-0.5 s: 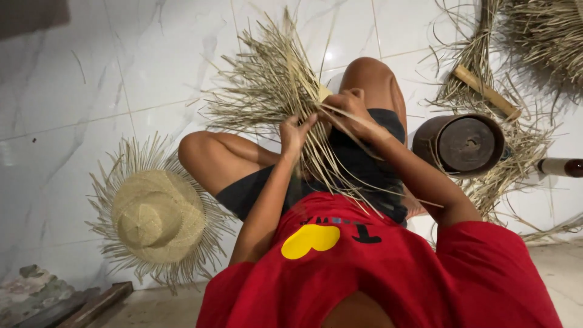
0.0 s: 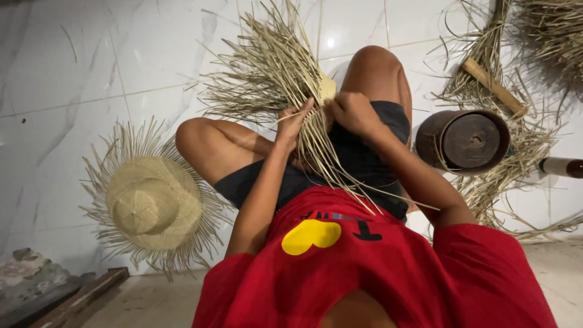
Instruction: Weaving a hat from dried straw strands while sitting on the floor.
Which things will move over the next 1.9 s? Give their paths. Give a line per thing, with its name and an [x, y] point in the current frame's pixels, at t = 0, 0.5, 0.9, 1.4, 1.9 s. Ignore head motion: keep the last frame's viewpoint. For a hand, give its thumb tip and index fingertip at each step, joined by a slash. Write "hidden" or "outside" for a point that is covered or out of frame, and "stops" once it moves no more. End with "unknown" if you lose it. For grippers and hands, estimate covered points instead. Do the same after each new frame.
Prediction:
left hand: [312, 99]/[304, 120] [303, 123]/[297, 116] stops
right hand: [325, 106]/[329, 111] [319, 116]/[321, 125] [319, 116]/[321, 125] [306, 114]/[310, 116] [301, 115]/[317, 111]

